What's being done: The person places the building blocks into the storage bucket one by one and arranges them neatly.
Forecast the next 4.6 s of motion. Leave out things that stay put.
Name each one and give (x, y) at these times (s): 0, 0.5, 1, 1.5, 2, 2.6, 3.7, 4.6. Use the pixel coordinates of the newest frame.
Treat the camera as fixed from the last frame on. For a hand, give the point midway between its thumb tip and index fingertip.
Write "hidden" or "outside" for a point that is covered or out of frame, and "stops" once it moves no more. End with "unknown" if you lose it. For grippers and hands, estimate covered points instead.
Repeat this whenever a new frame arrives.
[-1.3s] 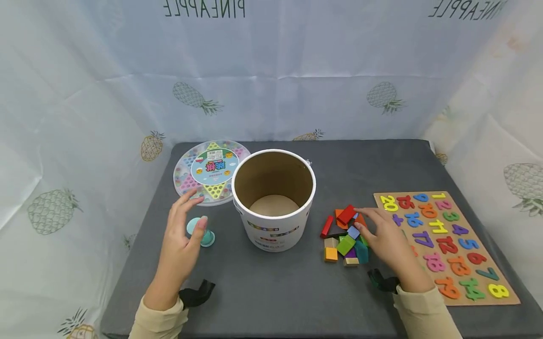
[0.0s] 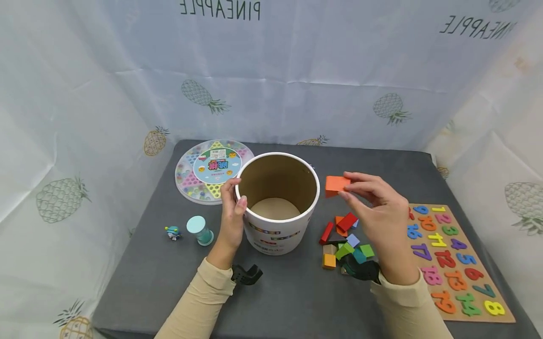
orange rectangular block: (337, 186) (282, 190) (275, 218) hidden hidden hidden hidden hidden
red rectangular block: (347, 222) (347, 222) (347, 222) (349, 222) (344, 216) (290, 181) (282, 212) (282, 212)
thin red block: (327, 233) (327, 233) (327, 233) (327, 233) (327, 233) (327, 233) (327, 232) (330, 175)
right hand: (344, 192) (286, 188) (329, 181) (345, 224) (341, 217) (289, 185) (320, 227) (320, 183)

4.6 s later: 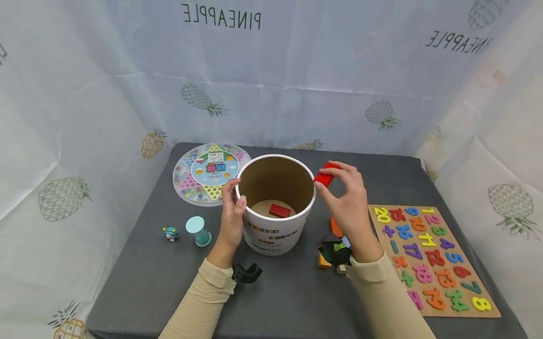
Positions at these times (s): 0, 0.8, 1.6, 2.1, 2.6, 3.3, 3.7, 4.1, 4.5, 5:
thin red block: (326, 175) (285, 214) hidden hidden hidden hidden hidden hidden hidden hidden
yellow cube block: (323, 261) (323, 261) (323, 261) (325, 256) (331, 195) (270, 183) (295, 210) hidden hidden hidden
right hand: (316, 182) (287, 183) (326, 260) (323, 260) (330, 200) (271, 179) (311, 185) (350, 226) (346, 250) (339, 251)

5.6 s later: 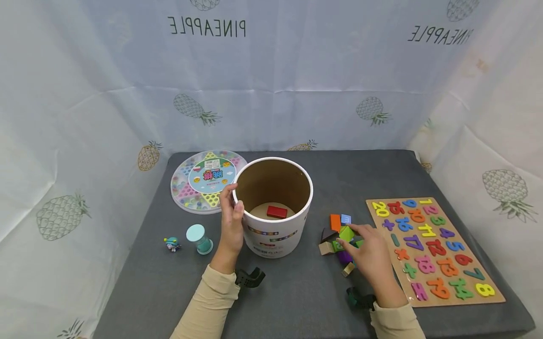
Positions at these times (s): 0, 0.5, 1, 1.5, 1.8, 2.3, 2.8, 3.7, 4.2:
lime green block: (346, 234) (317, 190) (272, 180) (273, 218) (273, 218) (273, 218) (273, 218) hidden hidden
small natural wood block: (348, 269) (348, 269) (348, 269) (348, 269) (348, 269) (349, 268) (334, 245) (282, 217) (282, 217)
right hand: (344, 235) (316, 193) (270, 184) (307, 193) (341, 233) (345, 275) (333, 249) (289, 185) (349, 231)

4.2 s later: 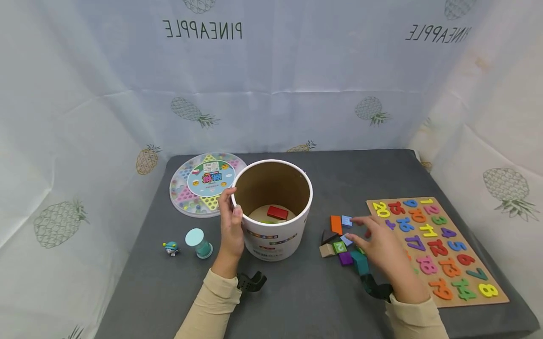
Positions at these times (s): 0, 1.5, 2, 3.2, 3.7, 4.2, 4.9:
teal rectangular block: (360, 263) (328, 191) (275, 188) hidden hidden hidden hidden
green block: (363, 244) (363, 244) (363, 244) (360, 242) (356, 216) (284, 196) (257, 215)
right hand: (349, 233) (328, 198) (278, 192) (355, 244) (351, 217) (280, 200) (345, 208)

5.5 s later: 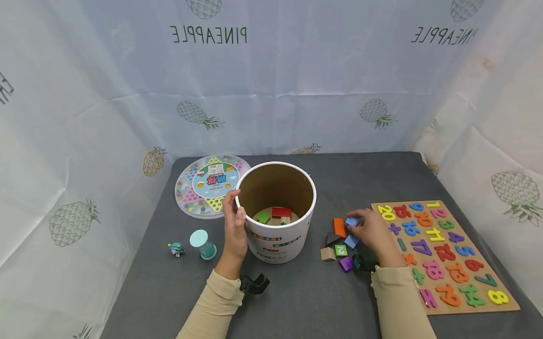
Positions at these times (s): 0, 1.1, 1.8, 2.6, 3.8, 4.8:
light blue cube block: (351, 242) hidden (351, 242) (300, 191) (277, 220) (277, 220)
orange arch block: (339, 227) (339, 227) (339, 227) hidden (340, 226) (294, 188)
right hand: (349, 223) (315, 195) (350, 246) (300, 196) (343, 235) (296, 195)

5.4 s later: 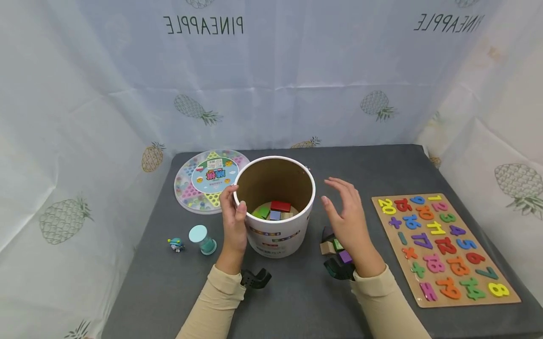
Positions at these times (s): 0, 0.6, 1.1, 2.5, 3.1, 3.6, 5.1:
purple cube block: (344, 256) (344, 256) (344, 256) (344, 256) (348, 253) (358, 230) (264, 205)
right hand: (321, 195) (326, 239) (325, 227) (334, 220) (345, 251) (356, 232) (340, 246)

